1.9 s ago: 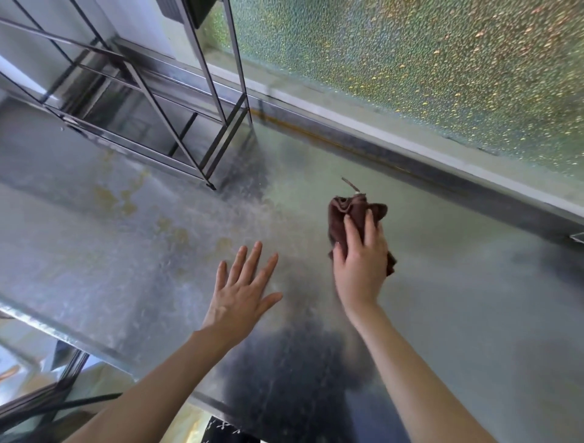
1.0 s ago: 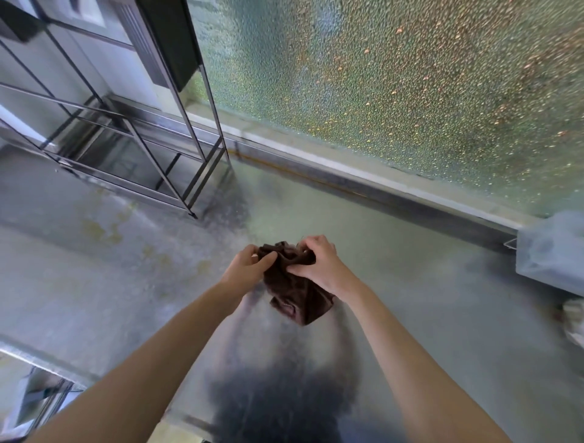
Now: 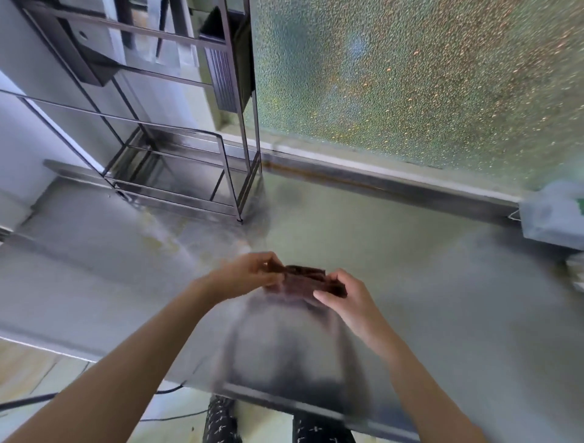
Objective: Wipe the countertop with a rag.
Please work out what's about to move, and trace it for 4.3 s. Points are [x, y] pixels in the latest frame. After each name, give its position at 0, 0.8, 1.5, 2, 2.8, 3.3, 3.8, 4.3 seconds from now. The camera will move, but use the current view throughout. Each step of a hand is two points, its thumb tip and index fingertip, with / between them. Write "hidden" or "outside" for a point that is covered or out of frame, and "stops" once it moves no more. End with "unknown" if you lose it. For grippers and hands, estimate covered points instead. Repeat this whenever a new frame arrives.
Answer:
brown rag: [303, 283] [245, 359] [232, 318] [220, 275] [206, 284] [157, 285] [171, 260] [137, 263]
left hand: [282, 278]/[283, 275] [197, 289]/[203, 271] [181, 296]/[186, 266] [184, 292]/[188, 269] [142, 296]/[116, 255] [103, 290]/[95, 250] [91, 266]/[79, 231] [164, 268]/[169, 256]
right hand: [315, 293]/[322, 290] [213, 367]/[226, 330] [210, 319]/[221, 296] [202, 271]/[206, 251] [195, 291]/[196, 268] [144, 291]/[150, 268] [158, 257]/[175, 240] [223, 275]/[240, 264]

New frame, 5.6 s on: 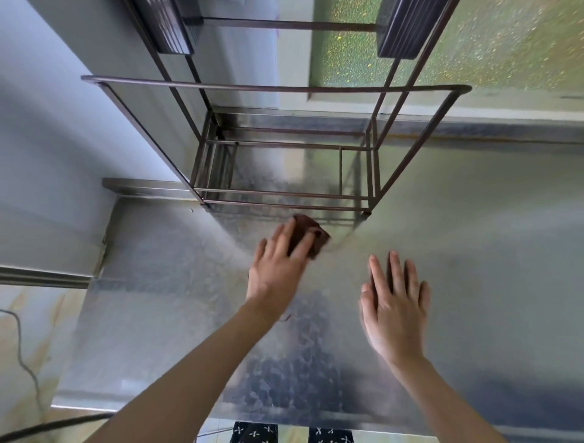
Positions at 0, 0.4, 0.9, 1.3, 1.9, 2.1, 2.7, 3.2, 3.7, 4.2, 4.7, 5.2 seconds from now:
brown rag: [299, 243] [295, 281] [225, 249] [190, 243] [174, 261] [125, 248] [161, 220] [179, 284] [94, 322] [186, 354] [243, 354] [222, 289]
left hand: [303, 259]/[306, 232] [309, 304]/[306, 276] [237, 263]/[230, 242] [200, 259]/[192, 233] [182, 272]/[177, 246] [136, 254]/[119, 233] [171, 228]/[163, 207] [184, 299]/[184, 272] [108, 331]/[95, 304] [193, 369]/[192, 336] [253, 381]/[251, 351] [232, 296]/[220, 270]
right hand: [371, 283]/[376, 259] [370, 286]/[376, 262] [315, 276]/[322, 250] [316, 275]/[324, 249] [295, 277]/[302, 248] [257, 285]/[264, 256] [260, 285]/[265, 256] [259, 285]/[266, 256] [311, 313]/[319, 287] [335, 348]/[354, 313] [337, 346]/[354, 312] [457, 355]/[466, 327]

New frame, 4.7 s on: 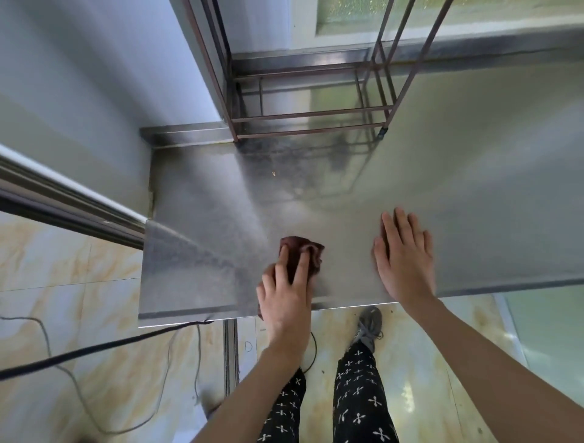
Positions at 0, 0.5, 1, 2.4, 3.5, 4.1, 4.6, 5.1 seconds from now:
brown rag: [297, 263] [269, 210] [401, 241] [526, 244] outside outside outside outside
left hand: [311, 282]/[304, 260] [280, 214]/[265, 194] [404, 267]/[405, 229] [537, 265]/[537, 236] outside outside outside outside
right hand: [380, 238]/[387, 214] [482, 225]/[485, 208] [494, 232]/[492, 214] outside/[582, 209] outside outside outside outside

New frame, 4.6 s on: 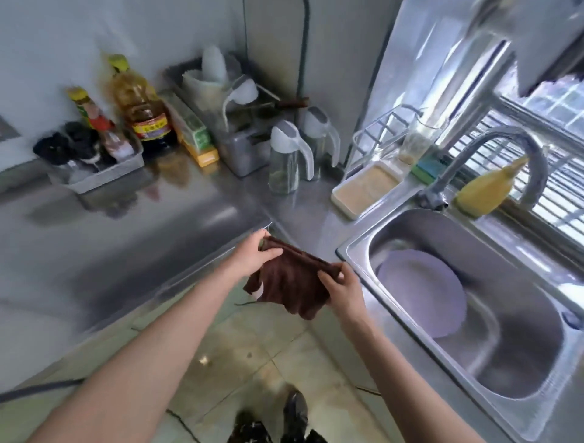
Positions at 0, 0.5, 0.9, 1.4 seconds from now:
brown rag: [292, 278] [318, 220] [312, 226] [314, 236]
left hand: [282, 250]/[272, 246] [314, 194]/[310, 190] [288, 225]/[290, 217] [298, 230]/[308, 216]
right hand: [318, 273]/[323, 276] [342, 215]/[343, 212] [327, 247]/[327, 238] [335, 235]/[340, 229]

